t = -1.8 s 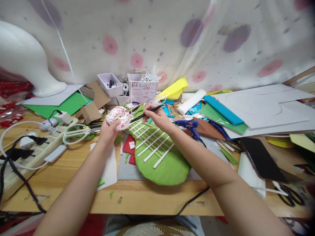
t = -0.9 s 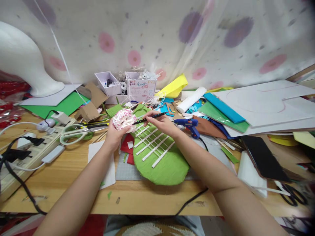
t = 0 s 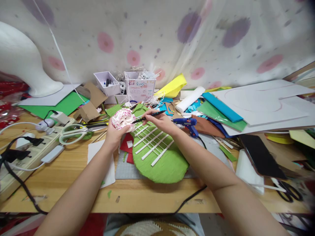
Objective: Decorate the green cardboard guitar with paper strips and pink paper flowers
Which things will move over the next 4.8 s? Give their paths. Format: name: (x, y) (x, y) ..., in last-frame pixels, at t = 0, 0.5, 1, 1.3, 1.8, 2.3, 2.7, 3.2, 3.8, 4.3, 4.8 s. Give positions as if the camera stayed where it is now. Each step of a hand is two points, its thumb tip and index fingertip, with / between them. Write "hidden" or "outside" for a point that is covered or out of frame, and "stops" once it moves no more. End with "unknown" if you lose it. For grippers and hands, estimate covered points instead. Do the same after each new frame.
pink and white paper flower: (123, 119) (123, 120) (122, 119) (122, 120) (122, 119) (121, 120) (121, 119) (121, 119) (118, 118) (120, 118) (139, 111)
black marker pen: (149, 117) (149, 119) (150, 118) (148, 118) (147, 116) (147, 116) (146, 117) (146, 116) (152, 112) (162, 111) (160, 112)
left hand: (130, 125)/(120, 114) (130, 125)/(120, 114) (129, 125)/(117, 115) (130, 125)/(117, 116) (129, 125)/(116, 116) (128, 125)/(116, 115) (128, 125)/(115, 115) (128, 125)/(115, 115) (125, 123)/(113, 114) (123, 121)/(118, 115) (137, 114)/(130, 108)
right hand: (144, 116)/(143, 118) (146, 121)/(143, 122) (145, 121)/(142, 122) (144, 120)/(141, 122) (142, 116)/(142, 118) (142, 115)/(142, 117) (140, 117)/(140, 118) (141, 117)/(140, 118) (148, 110)/(148, 114) (155, 111)/(159, 116) (154, 109)/(159, 115)

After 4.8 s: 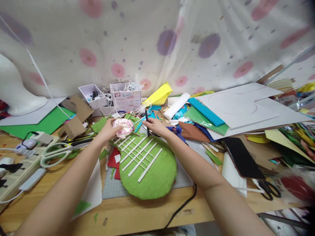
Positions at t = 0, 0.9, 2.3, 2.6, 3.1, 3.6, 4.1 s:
pink and white paper flower: (123, 127) (137, 127) stops
black brush pen with orange end: hidden (121, 111) (140, 118) (144, 116) (143, 113) (141, 108) (144, 111)
left hand: (124, 127)/(118, 120) (120, 117)/(118, 116) (135, 123)/(134, 126) (136, 123)/(134, 128) (137, 120)/(133, 126) (132, 113)/(132, 113) (135, 117)/(134, 118)
right hand: (141, 120)/(146, 125) (139, 124)/(145, 123) (140, 113)/(139, 118) (140, 112)/(139, 118) (140, 109)/(140, 115) (139, 106)/(137, 109) (141, 107)/(139, 112)

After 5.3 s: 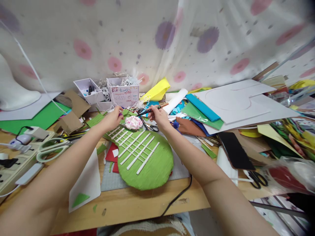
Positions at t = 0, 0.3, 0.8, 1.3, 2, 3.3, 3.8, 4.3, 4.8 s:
black brush pen with orange end: (152, 109) (153, 110) (149, 113) (137, 119) (154, 109) (157, 110) stops
white paper sheet with green scrap: (86, 182) (86, 182) (86, 181) (83, 181) (85, 170) stops
left hand: (121, 117)/(123, 111) (117, 121)/(124, 115) (112, 122)/(117, 115) (101, 137)/(96, 141) unknown
right hand: (149, 103)/(147, 110) (149, 104)/(147, 113) (144, 107)/(144, 114) (133, 114)/(135, 121) (148, 104)/(150, 108) (150, 107)/(154, 111) stops

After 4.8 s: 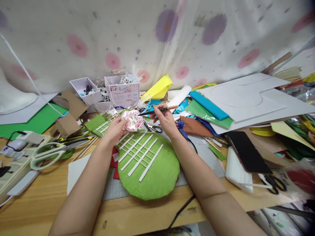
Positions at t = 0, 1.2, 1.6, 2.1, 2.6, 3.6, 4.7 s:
black brush pen with orange end: (159, 110) (152, 115) (151, 116) (151, 116) (149, 117) stops
right hand: (153, 108)/(155, 111) (146, 116)/(143, 116) (146, 116)/(143, 116) (146, 116)/(143, 116) stops

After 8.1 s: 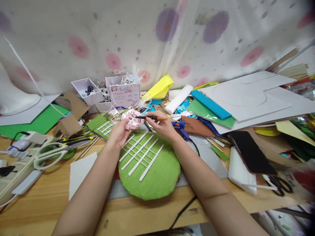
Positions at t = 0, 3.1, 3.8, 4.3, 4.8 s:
pink and white paper flower: (132, 119) hidden (125, 117) stops
black brush pen with orange end: (151, 117) (156, 118) (187, 108) (193, 112) hidden
white paper sheet with green scrap: (82, 174) hidden (85, 181) stops
right hand: (145, 118)/(143, 118) (152, 119)/(149, 118) (177, 103)/(171, 102) (193, 125)/(190, 122) (197, 110)/(200, 105)

